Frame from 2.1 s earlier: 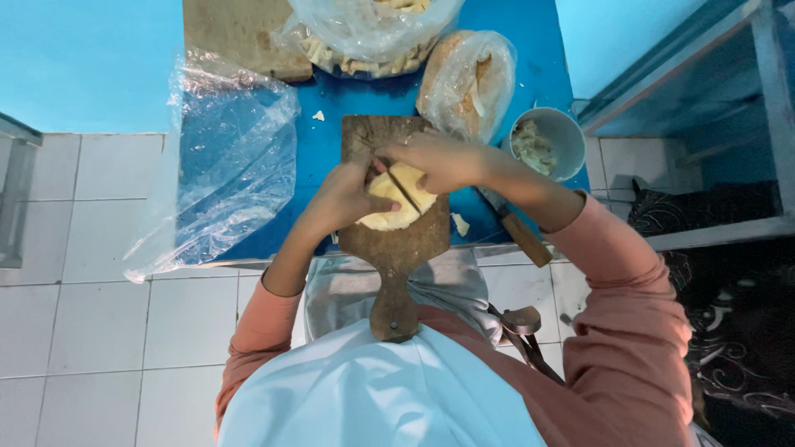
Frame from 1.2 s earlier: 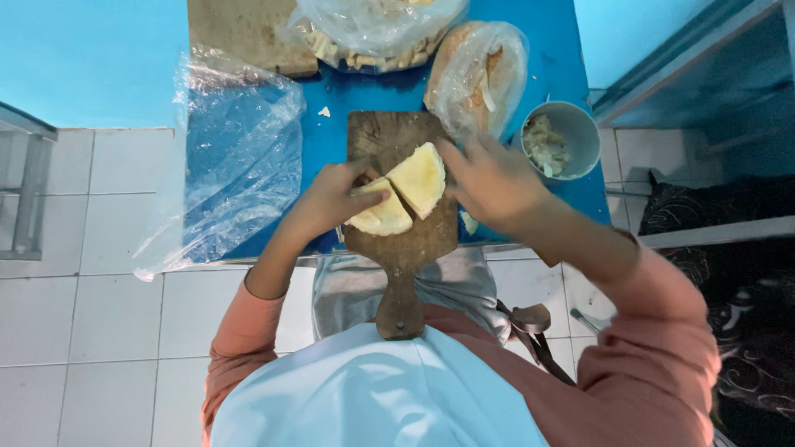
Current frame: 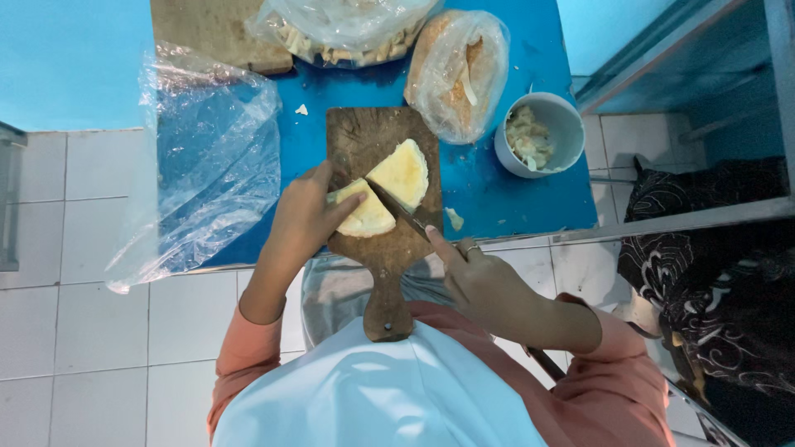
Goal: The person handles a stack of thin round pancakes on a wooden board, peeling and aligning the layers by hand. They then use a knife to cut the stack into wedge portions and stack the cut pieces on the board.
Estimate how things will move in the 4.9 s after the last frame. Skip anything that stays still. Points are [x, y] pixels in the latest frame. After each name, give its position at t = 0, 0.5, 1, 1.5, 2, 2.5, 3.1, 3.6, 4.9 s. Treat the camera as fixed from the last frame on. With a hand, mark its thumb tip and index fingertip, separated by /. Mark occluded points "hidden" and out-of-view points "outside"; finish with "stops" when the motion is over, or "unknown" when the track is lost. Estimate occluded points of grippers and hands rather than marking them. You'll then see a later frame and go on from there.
wedge-shaped pancake stack: [364, 211] [360, 214] [357, 215] [356, 214] [352, 214] [347, 140] [358, 119] [324, 133] [324, 133]
wedge-shaped pancake stack: [401, 174] [401, 174] [401, 174] [401, 174] [401, 174] [401, 174] [401, 174] [401, 174] [368, 128]
wooden-handled knife: [429, 232] [468, 257] [445, 239] [421, 228] [439, 239] [534, 239] [496, 206] [477, 187] [492, 196]
wooden paddle cutting board: [385, 207] [385, 207] [385, 207] [385, 207] [385, 207] [385, 207] [385, 207] [385, 207] [401, 195]
left hand: [361, 196]/[341, 176] [355, 202]/[340, 192] [348, 203]/[336, 194] [350, 204]/[337, 195] [347, 204]/[336, 195] [337, 119]/[331, 121] [354, 83]/[343, 83] [387, 296]/[391, 266] [439, 300]/[448, 277]
right hand: [449, 280]/[436, 229] [499, 298]/[477, 252] [464, 274]/[453, 235] [445, 280]/[439, 236] [467, 293]/[453, 246] [546, 267]/[570, 194] [505, 235]/[516, 172] [473, 224]/[475, 170] [375, 116]/[349, 51]

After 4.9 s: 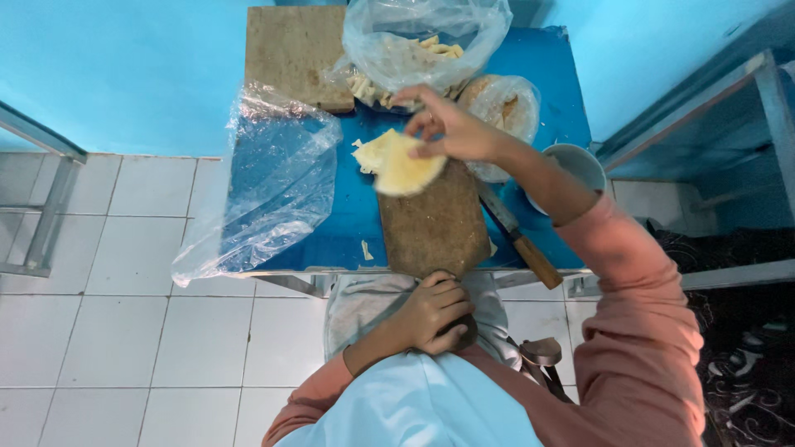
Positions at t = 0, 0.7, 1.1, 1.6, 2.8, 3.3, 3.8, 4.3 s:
wedge-shaped pancake stack: [407, 165] [383, 153] [387, 146] stops
thin pancake wedge: hidden hidden [388, 116] [422, 199] [469, 226] [411, 222] [454, 200] [468, 242]
thin pancake wedge: hidden hidden hidden hidden [416, 246] [393, 255] [389, 247] [404, 238]
left hand: [461, 333]/[470, 310] [467, 332]/[474, 310] [468, 332]/[474, 311] [410, 236]/[407, 220] [392, 244]/[395, 240] [379, 247]/[385, 241] [376, 237]/[378, 233] [444, 256]/[445, 210]
right hand: [413, 156]/[397, 100] [392, 168]/[377, 128] [400, 120]/[393, 103] [444, 211]/[442, 193] [498, 216]/[509, 192] [424, 226]/[429, 188] [469, 208]/[471, 178] [479, 226]/[476, 185]

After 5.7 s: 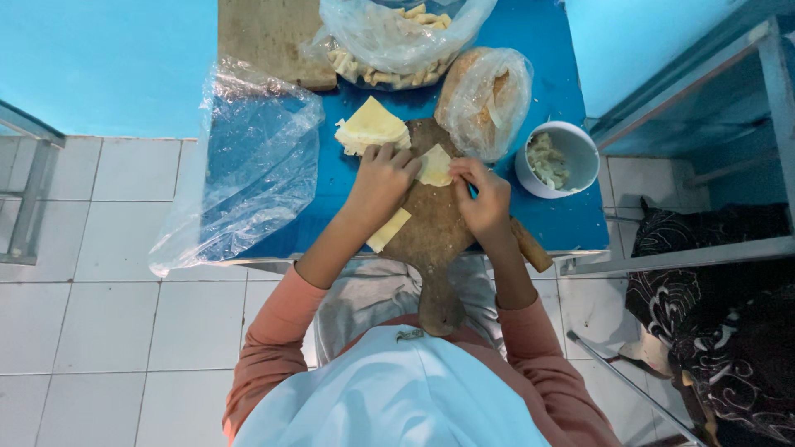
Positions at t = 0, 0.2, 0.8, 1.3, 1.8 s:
left hand: [407, 177]/[414, 167] [410, 179]/[420, 166] [428, 158]/[435, 146] [428, 148]/[433, 133] [382, 179]/[371, 155]
right hand: [457, 177]/[456, 163] [458, 174]/[456, 160] [485, 206]/[477, 193] [468, 209]/[461, 200] [461, 205]/[457, 193]

